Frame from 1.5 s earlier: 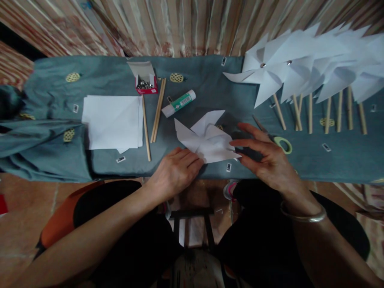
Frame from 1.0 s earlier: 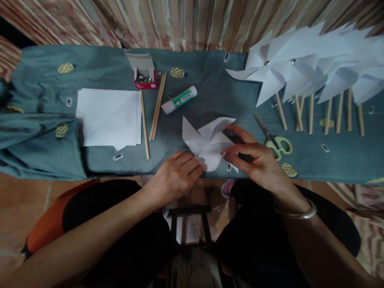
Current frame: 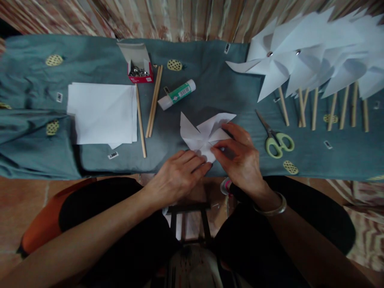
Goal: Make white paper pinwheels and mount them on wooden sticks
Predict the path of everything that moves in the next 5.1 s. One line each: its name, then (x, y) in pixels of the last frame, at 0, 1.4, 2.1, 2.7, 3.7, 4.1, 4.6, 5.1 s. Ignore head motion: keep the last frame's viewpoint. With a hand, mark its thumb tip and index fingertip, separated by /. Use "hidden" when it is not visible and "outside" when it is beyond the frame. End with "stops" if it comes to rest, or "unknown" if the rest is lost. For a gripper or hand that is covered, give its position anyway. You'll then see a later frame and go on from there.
left hand: (204, 173)/(211, 166) (205, 172)/(211, 166) (204, 172)/(210, 166) (205, 171)/(208, 167) (198, 159)/(207, 154) (187, 147)/(194, 144) (182, 149)/(191, 143) (184, 189)/(186, 181)
right hand: (216, 148)/(214, 150) (216, 149)/(211, 151) (214, 150)/(206, 147) (212, 155)/(197, 143) (217, 152)/(200, 143) (218, 159)/(201, 144) (214, 161)/(201, 144) (209, 160)/(201, 145)

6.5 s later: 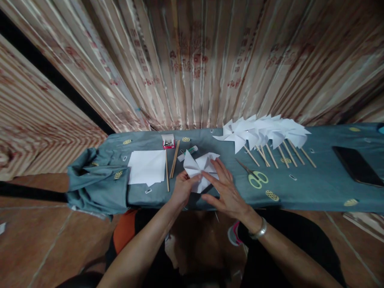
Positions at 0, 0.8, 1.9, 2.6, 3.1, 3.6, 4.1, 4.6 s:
white paper pinwheel: (200, 171) (190, 169) (121, 152) (130, 150) (150, 150) (164, 152) (175, 154) (179, 155)
left hand: (205, 176)/(201, 171) (189, 171)/(187, 166) (122, 155)/(121, 153) (130, 153)/(128, 150) (150, 153)/(147, 149) (165, 154)/(162, 151) (176, 156)/(173, 154) (180, 158)/(177, 155)
right hand: (202, 196)/(201, 173) (193, 187)/(190, 169) (177, 141)/(177, 142) (179, 137)/(178, 139) (198, 171)/(196, 173) (202, 176)/(200, 176) (205, 175)/(204, 175) (211, 177)/(207, 180)

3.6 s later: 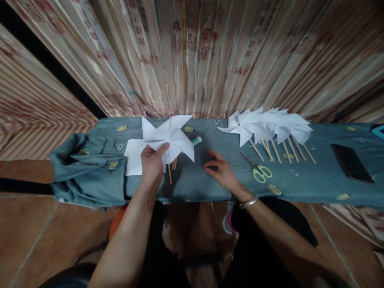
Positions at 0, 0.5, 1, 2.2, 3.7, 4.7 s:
white paper pinwheel: (169, 142) (181, 144) (185, 146) (209, 162) (209, 162) (204, 162)
left hand: (171, 144)/(165, 140) (182, 147)/(177, 144) (186, 149)/(182, 145) (212, 164)/(207, 159) (211, 167)/(209, 157) (205, 166)/(203, 160)
right hand: (206, 169)/(203, 168) (209, 167)/(208, 168) (215, 170)/(211, 173) (213, 166)/(212, 166) (212, 166)/(212, 166) (208, 165)/(218, 145)

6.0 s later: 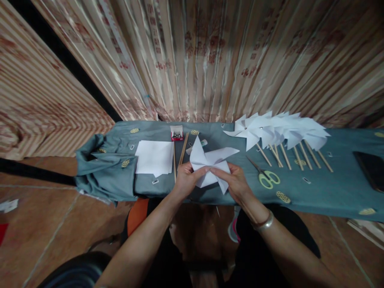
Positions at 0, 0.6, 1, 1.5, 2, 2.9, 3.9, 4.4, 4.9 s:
white paper pinwheel: (209, 166) (208, 168) (207, 168) (209, 170) (208, 165) (208, 164) (214, 169) (227, 165) (231, 167)
wooden stick: (184, 150) (184, 150) (184, 150) (184, 150) (184, 150) (184, 150) (184, 146) (197, 173) (224, 204)
left hand: (211, 168)/(208, 166) (211, 168)/(206, 166) (209, 168)/(207, 166) (209, 167)/(207, 166) (209, 167)/(207, 165) (200, 159)/(204, 161) (180, 153)/(182, 149) (204, 172)/(206, 167) (225, 179)/(224, 180)
right hand: (210, 169)/(211, 166) (209, 169)/(211, 165) (209, 170)/(211, 166) (208, 171)/(211, 166) (208, 168)/(209, 166) (211, 167)/(210, 163) (217, 170)/(213, 168) (231, 167)/(227, 158) (234, 169)/(230, 163)

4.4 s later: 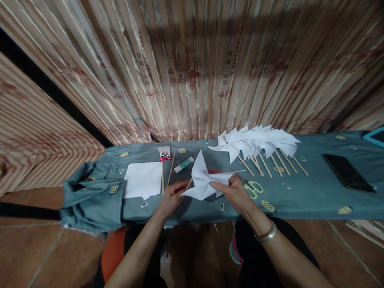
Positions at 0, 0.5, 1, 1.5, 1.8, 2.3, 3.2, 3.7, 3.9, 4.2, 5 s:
white paper pinwheel: (209, 182) (212, 184) (207, 187) (201, 209) (199, 202) stops
wooden stick: (185, 191) (209, 221) (199, 217) (183, 199) (192, 192) (201, 190) (203, 192) stops
left hand: (191, 190)/(193, 185) (206, 196)/(208, 197) (207, 196)/(211, 194) (197, 186)/(198, 186) (199, 189)/(200, 191) (202, 190)/(202, 191) (203, 194)/(203, 191) stops
right hand: (211, 184)/(209, 174) (213, 185)/(211, 180) (207, 189)/(204, 184) (207, 205)/(203, 204) (209, 204)/(203, 195) (209, 199)/(206, 193) (210, 199)/(206, 193) (212, 199)/(207, 191) stops

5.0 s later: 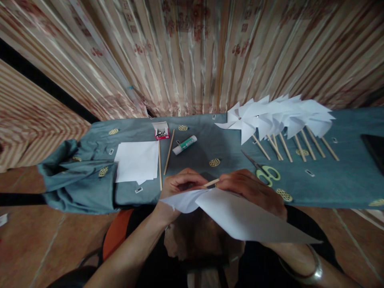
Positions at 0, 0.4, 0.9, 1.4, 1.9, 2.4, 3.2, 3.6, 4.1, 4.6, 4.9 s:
white paper pinwheel: (205, 200) (204, 200) (211, 185) (206, 178) (202, 185) (208, 188) stops
wooden stick: (208, 184) (208, 185) (190, 213) (176, 235) (194, 229) (199, 235) (209, 244) (208, 241) (199, 238) (212, 241) (208, 241)
left hand: (209, 189)/(206, 183) (210, 191)/(205, 184) (212, 190)/(206, 185) (205, 189)/(202, 182) (202, 198)/(203, 194) (207, 199)/(207, 196) (214, 226)/(216, 224) (212, 222)/(216, 225) (210, 219)/(209, 225) (216, 221)/(218, 235) (214, 221)/(214, 235)
right hand: (224, 200)/(217, 189) (224, 199)/(216, 188) (220, 185)/(216, 181) (204, 182)/(205, 177) (205, 189)/(205, 184) (211, 191)/(209, 185) (211, 192)/(212, 186) (211, 190)/(213, 185) (211, 193)/(211, 184) stops

